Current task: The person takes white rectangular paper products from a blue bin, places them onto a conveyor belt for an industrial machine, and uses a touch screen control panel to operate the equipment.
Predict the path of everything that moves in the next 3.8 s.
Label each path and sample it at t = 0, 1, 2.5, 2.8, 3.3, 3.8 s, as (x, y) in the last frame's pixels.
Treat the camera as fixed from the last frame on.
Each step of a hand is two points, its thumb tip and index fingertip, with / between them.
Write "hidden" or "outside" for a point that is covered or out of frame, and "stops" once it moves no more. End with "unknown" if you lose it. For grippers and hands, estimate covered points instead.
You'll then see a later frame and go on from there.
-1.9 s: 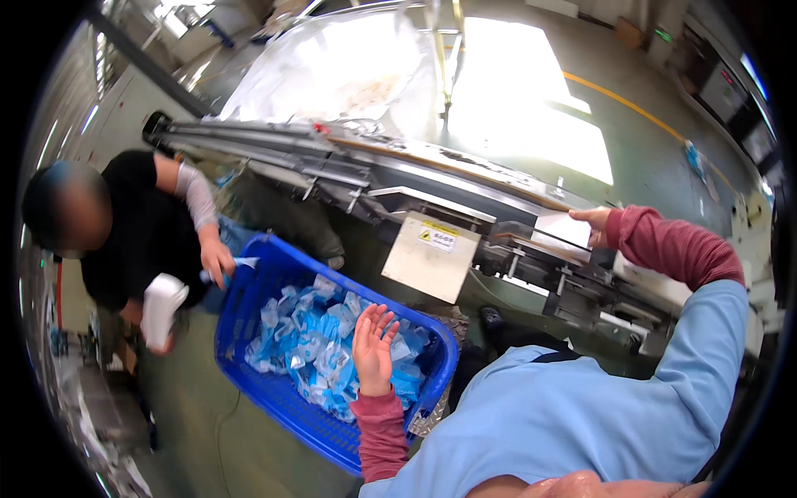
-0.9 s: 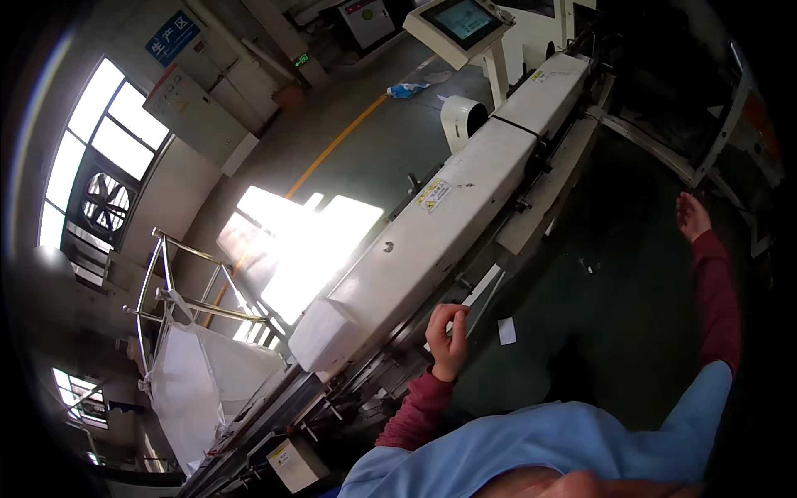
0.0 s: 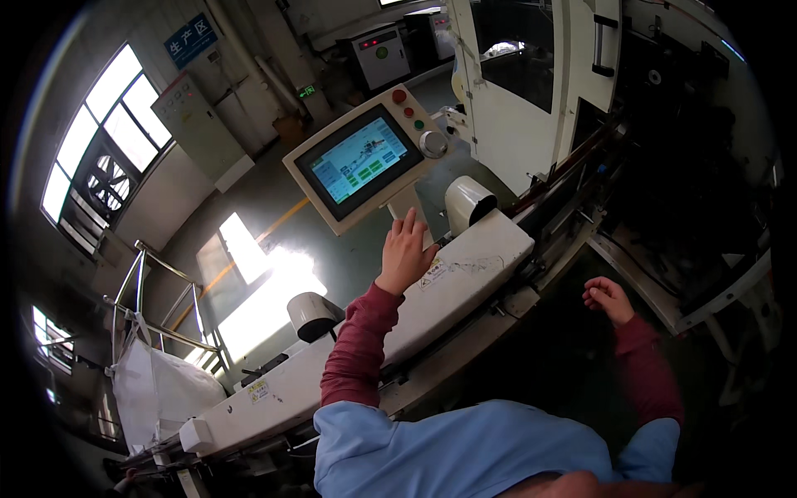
crumpled bundle of white tissues: hidden (546, 212) (540, 223) (543, 233) (575, 208) (582, 190)
left hand: (435, 249)/(427, 230) (393, 203)/(380, 182) (545, 225)/(523, 233) (542, 229)/(524, 245) (559, 214)/(558, 222) (596, 184)/(576, 188)
right hand: (593, 289)/(588, 288) (620, 228)/(615, 228) (601, 170)/(604, 165) (600, 170)/(603, 170) (589, 186)/(582, 194) (591, 188)/(586, 192)

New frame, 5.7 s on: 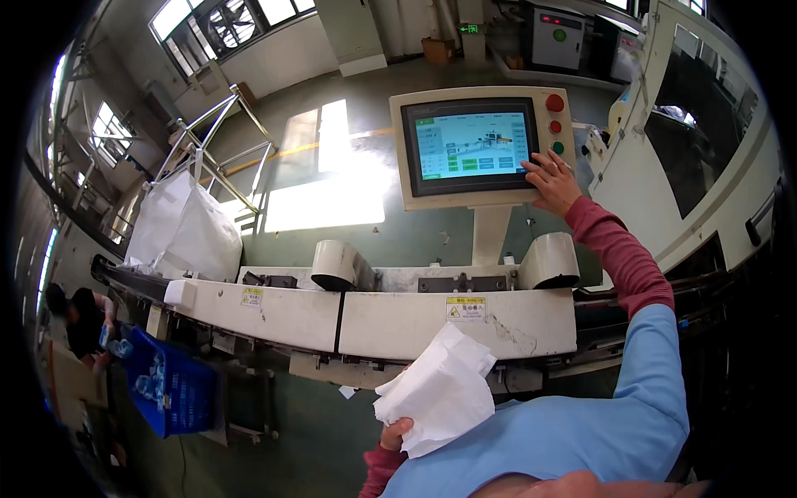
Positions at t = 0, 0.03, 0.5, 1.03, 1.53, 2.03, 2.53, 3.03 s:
crumpled bundle of white tissues: (438, 391) (438, 390) (440, 390) (429, 397) (460, 405) (554, 384) (500, 425) (302, 496)
left hand: (411, 422)/(413, 382) (411, 421)/(413, 382) (411, 419)/(414, 379) (402, 428)/(405, 388) (431, 419)/(436, 381) (526, 421)/(530, 382) (479, 443)/(463, 399) outside/(288, 494)
right hand: (537, 202)/(529, 177) (537, 202)/(529, 177) (516, 208)/(504, 182) (508, 211)/(502, 179) (504, 329)/(468, 336) (574, 412)/(565, 347) (535, 427)/(537, 368) (306, 496)/(287, 463)

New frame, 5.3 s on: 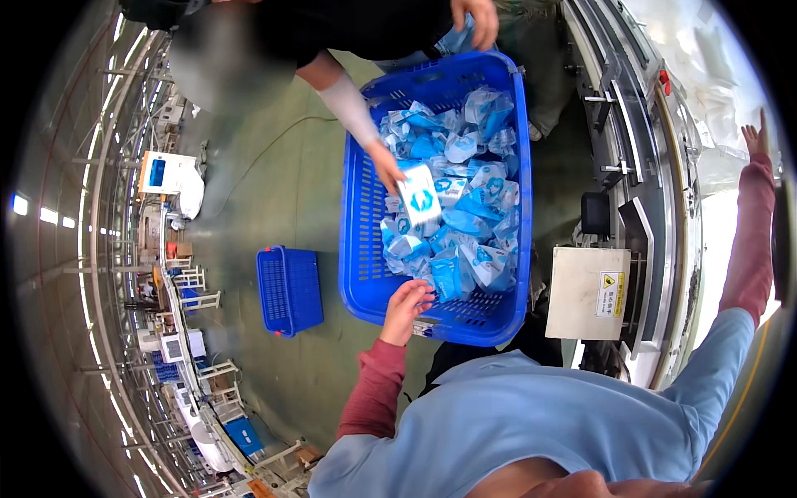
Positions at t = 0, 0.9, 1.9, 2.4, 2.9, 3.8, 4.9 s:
white tissue stack: hidden hidden hidden hidden hidden (418, 275) (404, 235)
blue and clear plastic wrapper: hidden hidden hidden hidden hidden (418, 275) (404, 235)
left hand: (421, 287)/(426, 281) (443, 265)/(447, 263) (424, 239)/(407, 227) (461, 237)/(457, 212) (499, 280)/(509, 241) (396, 279)/(372, 256) (410, 279)/(409, 276)

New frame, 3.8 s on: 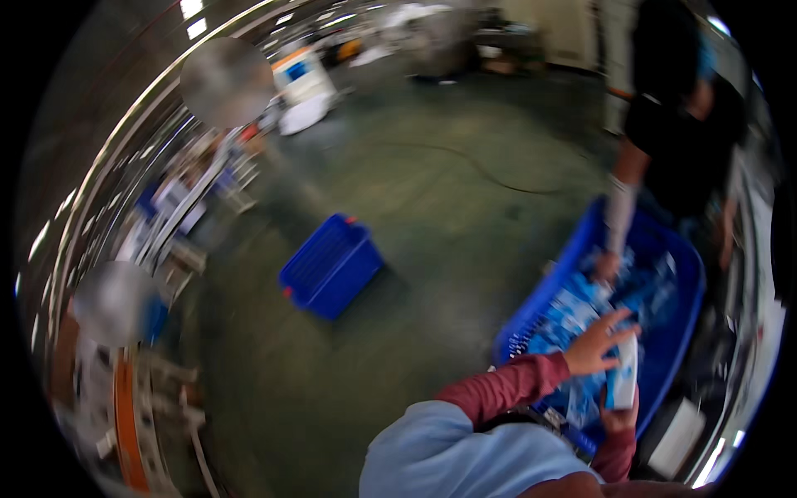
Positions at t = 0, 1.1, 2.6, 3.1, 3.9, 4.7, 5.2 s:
white tissue stack: (621, 371) (629, 333) (625, 401) (637, 411) (633, 407) (649, 413) (643, 427)
blue and clear plastic wrapper: (621, 371) (629, 333) (625, 403) (653, 428) (627, 407) (622, 376) (571, 374)
left hand: (615, 362)/(636, 331) (602, 370)/(597, 367) (634, 383)/(626, 386) (630, 354)/(649, 370) (632, 394)/(624, 402) (610, 361)/(600, 371) (575, 398)/(572, 393)
right hand: (634, 378)/(624, 368) (653, 344)/(634, 334) (638, 403)/(645, 403) (678, 411)/(674, 400) (634, 420)/(655, 387) (656, 432)/(667, 418) (662, 450)/(654, 429)

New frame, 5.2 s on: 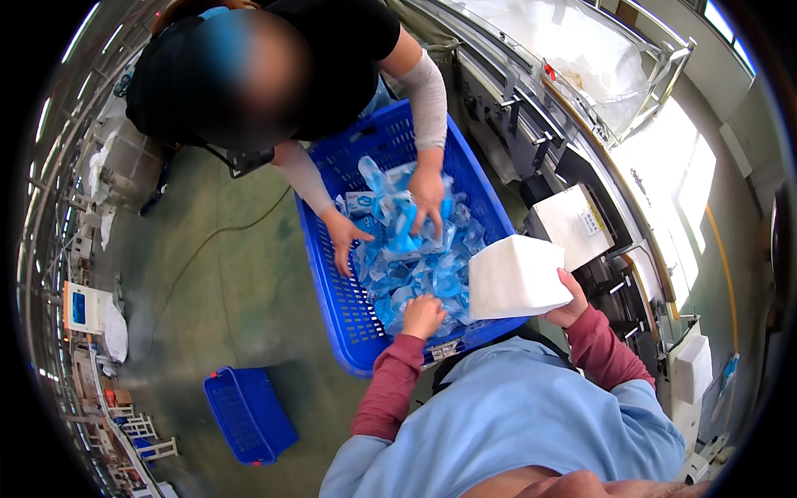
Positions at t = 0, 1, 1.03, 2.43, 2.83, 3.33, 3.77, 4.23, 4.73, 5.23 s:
white tissue stack: (517, 278) (634, 91) (632, 83) hidden hidden hidden hidden hidden hidden hidden
white tissue stack: hidden hidden hidden (423, 281) (429, 278) (329, 193) (323, 361) (401, 383) (446, 408) (494, 337)
blue and clear plastic wrapper: hidden hidden hidden (421, 282) (433, 280) (392, 252) (425, 331) (462, 311) (477, 320) (494, 320)
left hand: (445, 314)/(437, 315) (469, 272)/(483, 272) (467, 275)/(480, 276) (429, 299)/(421, 290) (474, 286)/(468, 289) (442, 305)/(441, 296) (436, 343)/(424, 332) (435, 288)/(419, 270) (471, 293)/(465, 288) (437, 284)/(452, 305)
right hand: (561, 267)/(531, 263) (661, 108)/(648, 107) (656, 99)/(646, 98) (481, 304)/(473, 294) (497, 330)/(489, 318) (450, 254)/(445, 239) (439, 308)/(428, 292) (472, 286)/(461, 263) (474, 298)/(482, 286) (522, 243)/(518, 257)

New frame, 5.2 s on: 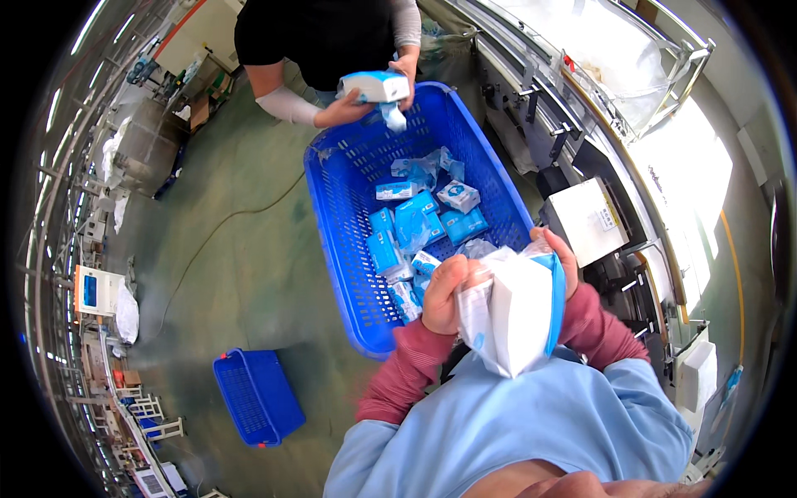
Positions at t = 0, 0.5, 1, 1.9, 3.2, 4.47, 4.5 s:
white tissue stack: (517, 309) (505, 293) (481, 263) (598, 235) (768, 316) hidden hidden
blue and clear plastic wrapper: (508, 305) (478, 279) (487, 275) (472, 260) stops
loose white tissue sheets: hidden hidden hidden hidden (698, 364) (733, 383) (736, 382)
left hand: (453, 264)/(466, 286) (463, 271)/(471, 287) (462, 243)/(481, 247) (480, 258)/(513, 258) (567, 296)/(579, 288) unknown
right hand: (541, 228)/(536, 242) (501, 296)/(492, 230) (523, 298)/(506, 242) (583, 275)/(560, 264) (685, 386)/(699, 379) unknown

